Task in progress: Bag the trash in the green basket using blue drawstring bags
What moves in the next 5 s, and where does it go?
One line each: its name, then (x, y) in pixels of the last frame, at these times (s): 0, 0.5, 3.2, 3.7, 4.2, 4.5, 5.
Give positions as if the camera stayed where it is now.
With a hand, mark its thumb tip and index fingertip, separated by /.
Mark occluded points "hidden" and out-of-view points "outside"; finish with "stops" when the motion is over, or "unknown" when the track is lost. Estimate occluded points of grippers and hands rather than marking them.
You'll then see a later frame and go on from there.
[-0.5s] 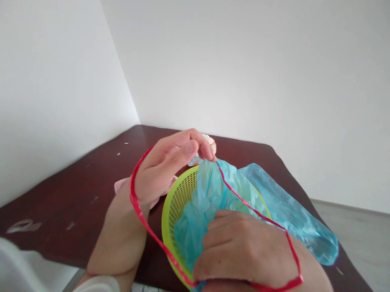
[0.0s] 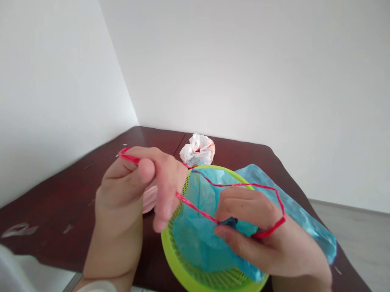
filled blue drawstring bag: (207, 223) (230, 223) (252, 233) (227, 215) (223, 247) (210, 276) outside
left hand: (142, 147)/(146, 209) (113, 123)/(128, 175) (245, 201)/(241, 144) outside/(271, 187) (252, 213)/(234, 145) (246, 185)/(238, 149) unknown
right hand: (215, 236)/(219, 242) (353, 183)/(304, 199) unknown

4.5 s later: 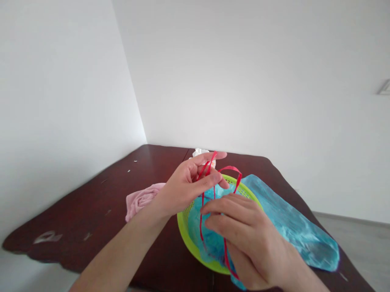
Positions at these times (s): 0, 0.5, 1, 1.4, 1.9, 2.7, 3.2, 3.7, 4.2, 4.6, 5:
filled blue drawstring bag: (208, 227) (213, 239) (221, 233) (215, 227) (216, 242) (221, 236) (213, 233) (220, 241) (227, 223) (224, 222) (217, 214)
left hand: (227, 174)/(226, 156) (250, 176)/(245, 147) (209, 163)/(217, 154) (179, 146)/(174, 117) (273, 271)/(237, 171) (219, 162)/(232, 192) (213, 156)/(230, 193) (238, 241)/(270, 205) unknown
right hand: (223, 239)/(202, 242) (207, 216)/(205, 215) (291, 178)/(265, 208) (259, 193)/(225, 200) (217, 196)/(226, 217) (267, 186)/(251, 194) (237, 250)/(233, 251) (229, 204)/(209, 194) (246, 169)/(239, 175) (258, 172)/(254, 183) (212, 226)/(220, 183)

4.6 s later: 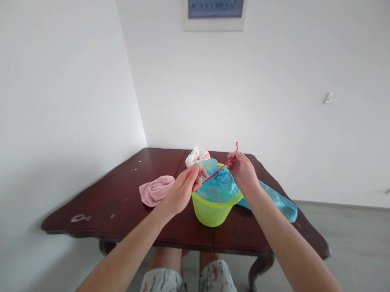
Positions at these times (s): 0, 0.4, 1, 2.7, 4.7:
filled blue drawstring bag: (218, 185) (211, 182) (217, 179) (227, 156) (227, 156)
pink towel: (157, 191) (157, 191) (157, 191) (157, 191) (215, 194)
green plastic basket: (214, 202) (214, 202) (214, 202) (214, 202) (213, 189)
left hand: (202, 169)/(208, 179) (213, 172)/(215, 170) (179, 183)/(182, 182) (179, 201)/(180, 205) (213, 206)/(192, 188)
right hand: (233, 148)/(233, 157) (210, 176)/(213, 155) (224, 153)/(229, 161) (266, 202)/(261, 194) (199, 190)/(198, 189)

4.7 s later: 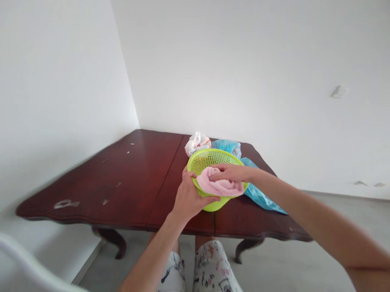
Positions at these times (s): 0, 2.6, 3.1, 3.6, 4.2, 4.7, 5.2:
empty blue drawstring bag: (259, 192) (259, 192) (259, 192) (259, 192) (259, 185) (251, 227) (245, 257)
pink towel: (218, 183) (214, 153) (139, 218) (146, 182) (142, 187) stops
green plastic basket: (216, 178) (209, 187) (212, 175) stops
left hand: (219, 197)/(196, 177) (210, 186)/(200, 169) (164, 224)/(161, 200) (156, 192)/(147, 178) unknown
right hand: (206, 181)/(203, 179) (210, 169)/(207, 159) (140, 234)/(147, 200) (230, 241)/(226, 233) (281, 211)/(280, 213) (221, 253)/(221, 254) (245, 260)/(244, 258)

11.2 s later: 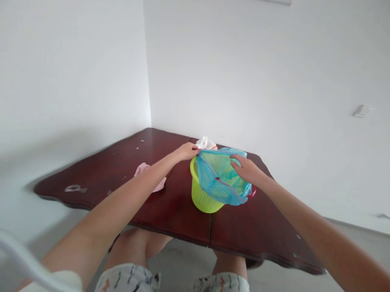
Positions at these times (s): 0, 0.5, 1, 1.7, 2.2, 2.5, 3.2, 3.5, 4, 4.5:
empty blue drawstring bag: (222, 177) (222, 174) (222, 177) (219, 173) (225, 172) (220, 170) (221, 166) (223, 169) (215, 173) (215, 175)
left hand: (202, 153)/(198, 156) (204, 153)/(201, 160) (192, 163)/(202, 152) (195, 186)/(196, 188) (217, 168)/(219, 159) (200, 156)/(202, 157) (204, 156)/(200, 160) (207, 173)/(194, 168) (192, 186)/(186, 181) (187, 189)/(189, 184)
right hand: (232, 162)/(229, 159) (230, 157)/(230, 162) (232, 161)/(230, 161) (226, 195)/(229, 200) (231, 154)/(235, 156) (231, 162)/(242, 165) (246, 142)/(252, 153) (241, 156)/(255, 166) (248, 190)/(245, 192) (240, 204)/(238, 210)

